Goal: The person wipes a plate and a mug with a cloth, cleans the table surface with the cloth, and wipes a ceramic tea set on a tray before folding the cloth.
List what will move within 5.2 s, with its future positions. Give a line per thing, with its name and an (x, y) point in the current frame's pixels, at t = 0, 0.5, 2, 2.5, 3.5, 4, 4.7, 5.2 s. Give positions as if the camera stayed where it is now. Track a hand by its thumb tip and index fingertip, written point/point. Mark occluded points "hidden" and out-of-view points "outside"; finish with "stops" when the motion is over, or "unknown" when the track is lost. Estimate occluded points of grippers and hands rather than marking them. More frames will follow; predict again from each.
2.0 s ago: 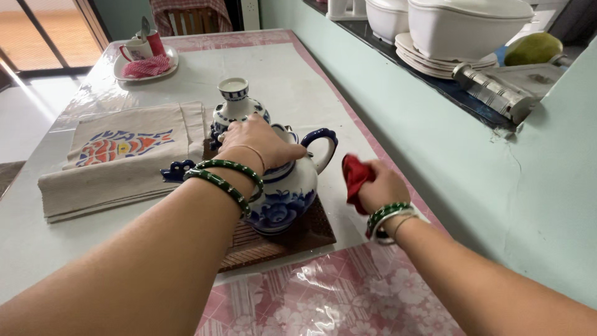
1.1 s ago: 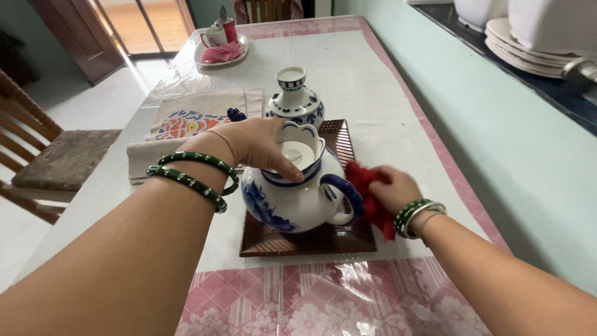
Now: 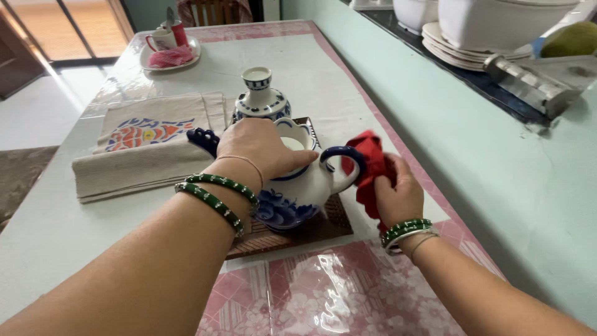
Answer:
red cloth: (369, 170) (347, 223) (275, 90) (302, 107) (313, 98) (404, 94) (498, 235) (484, 156)
blue and white funnel-shaped ceramic lid: (259, 91) (259, 91) hidden (274, 99) (266, 75) (354, 91) (447, 126) (409, 135)
left hand: (314, 160)/(270, 150) (293, 148)/(255, 142) (279, 103)/(255, 79) (281, 100)/(255, 79) (272, 64)/(253, 46) (351, 62)/(337, 79) (402, 124)/(420, 149) (389, 111)/(396, 132)
right hand: (378, 179)/(376, 160) (348, 228)/(358, 204) (282, 90)/(266, 86) (307, 111)/(304, 100) (324, 95)/(315, 84) (415, 89)/(417, 74) (498, 230)/(500, 208) (501, 152)/(498, 128)

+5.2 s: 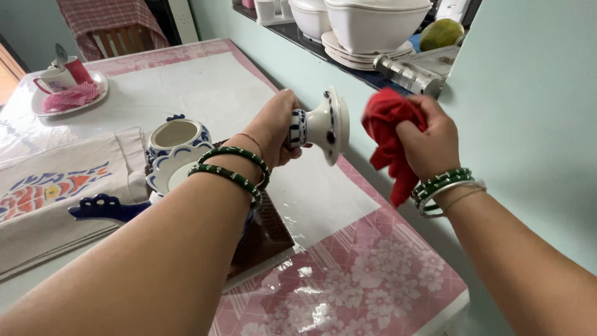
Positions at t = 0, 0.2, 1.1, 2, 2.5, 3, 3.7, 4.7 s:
red cloth: (388, 133) (349, 143) (156, 125) (150, 112) (228, 115) (211, 115) (206, 118) hidden
blue and white funnel-shaped ceramic lid: (322, 126) (307, 101) (107, 96) (103, 98) (156, 102) (170, 113) (163, 104) (156, 106)
small blue and white ceramic pot: (177, 140) (177, 140) (177, 140) (177, 140) (177, 140) (177, 140) (163, 128) (168, 129)
left hand: (298, 106)/(309, 125) (275, 73)/(281, 98) (82, 65)/(53, 73) (85, 72)/(65, 81) (146, 80)/(125, 73) (180, 103)/(148, 85) (173, 139)/(140, 125) (168, 142)/(136, 125)
right hand: (399, 127)/(393, 106) (352, 126)/(333, 102) (159, 114)/(127, 111) (159, 106)/(138, 112) (215, 96)/(200, 102) (210, 104)/(202, 102) (195, 105)/(195, 114) (208, 149)/(209, 158)

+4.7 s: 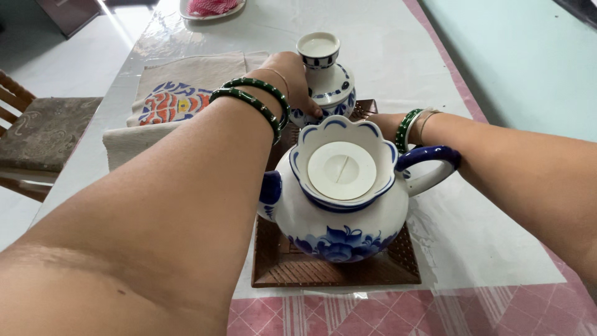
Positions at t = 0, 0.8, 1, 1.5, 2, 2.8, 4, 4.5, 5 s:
red cloth: hidden (328, 72) (262, 107) (322, 132) (336, 130) (359, 146) (327, 123) (548, 224) (506, 238)
blue and white funnel-shaped ceramic lid: (323, 69) (340, 77) (345, 79) (363, 85) (370, 83) (380, 83) hidden (369, 90) (369, 90)
small blue and white ceramic pot: (328, 106) (343, 112) (343, 112) (354, 119) (372, 117) (371, 117) (353, 135) stops
brown rectangular tray: (334, 267) (334, 267) (334, 267) (334, 267) (334, 267) (334, 267) (334, 267) (334, 267) (378, 270)
left hand: (320, 118)/(293, 85) (307, 33)/(309, 46) (261, 80)/(261, 84) (316, 121)/(316, 111) (318, 128)/(316, 136) (349, 152)/(355, 136) (313, 103)/(322, 100) (289, 206)/(283, 219) (315, 221)/(300, 216)
right hand: (354, 132)/(350, 140) (329, 46)/(332, 10) (340, 64)/(358, 23) (364, 86)/(368, 49) (371, 87)/(375, 51) (380, 82)/(385, 49) (329, 140)/(310, 94) (553, 216)/(545, 196) (509, 245)/(511, 217)

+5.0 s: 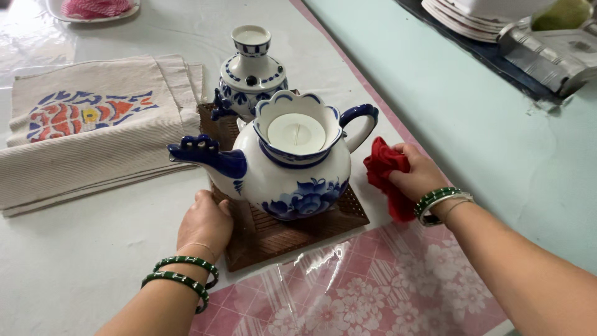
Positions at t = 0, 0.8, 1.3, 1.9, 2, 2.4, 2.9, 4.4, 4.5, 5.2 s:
red cloth: (387, 175) (331, 87) (346, 110) (349, 176) (349, 175) (351, 161) (345, 146) (262, 195) (242, 197) (249, 251)
blue and white ceramic teapot: (293, 166) (293, 166) (293, 166) (273, 159) (273, 156) (271, 137) (267, 143) (257, 126) stops
blue and white funnel-shaped ceramic lid: (252, 59) (252, 59) (252, 59) (237, 48) (237, 50) hidden hidden hidden hidden hidden
small blue and white ceramic pot: (250, 95) (250, 95) (250, 95) (239, 79) (236, 82) (216, 94) hidden hidden hidden (78, 319)
brown rectangular tray: (291, 229) (252, 258) (257, 249) (274, 221) (275, 218) (274, 200) (267, 173) (260, 159) stops
left hand: (224, 203)/(209, 204) (162, 217)/(165, 226) (172, 218)/(173, 222) (207, 203)/(194, 192) (207, 201)/(195, 190) (207, 190)/(198, 182) (200, 165)/(192, 161) (150, 244)/(163, 227) (140, 257)/(152, 240) outside
right hand: (389, 179)/(387, 158) (329, 100)/(322, 75) (346, 120)/(350, 105) (330, 194)/(352, 164) (332, 193)/(352, 164) (333, 179)/(351, 151) (327, 159)/(347, 136) (269, 214)/(265, 191) (248, 224)/(244, 195) (263, 287)/(242, 253)

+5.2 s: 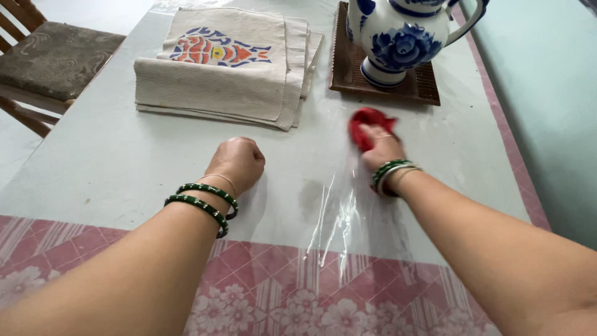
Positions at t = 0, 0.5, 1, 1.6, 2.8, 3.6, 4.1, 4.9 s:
red cloth: (368, 126) (404, 127) (385, 102) (387, 137) (554, 319) (528, 288) (382, 152) (331, 200)
left hand: (254, 163)/(262, 162) (255, 181)/(254, 159) (314, 127)/(324, 115) (325, 135)/(321, 122) (276, 250)/(287, 224) (262, 261)/(259, 253) (208, 289)/(188, 213) (51, 264)/(61, 254)
right hand: (370, 155)/(360, 129) (407, 130)/(410, 100) (381, 118)/(365, 101) (392, 156)/(383, 130) (508, 314)/(531, 280) (501, 295)/(526, 261) (371, 185)/(359, 148) (298, 219)/(304, 188)

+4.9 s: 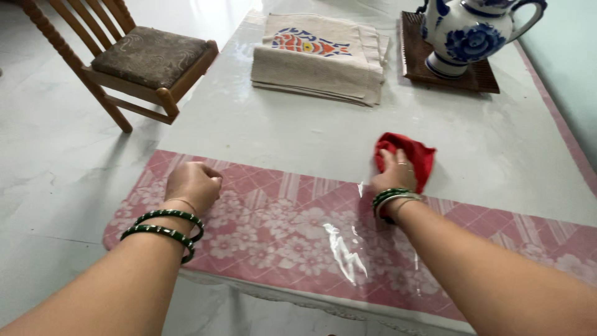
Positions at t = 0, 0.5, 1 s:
red cloth: (405, 159) (212, 205) (300, 154)
left hand: (216, 182)/(216, 178) (133, 163)/(86, 105) (156, 166)/(170, 166)
right hand: (377, 173)/(381, 150) (238, 233)/(210, 204) (277, 174)/(282, 145)

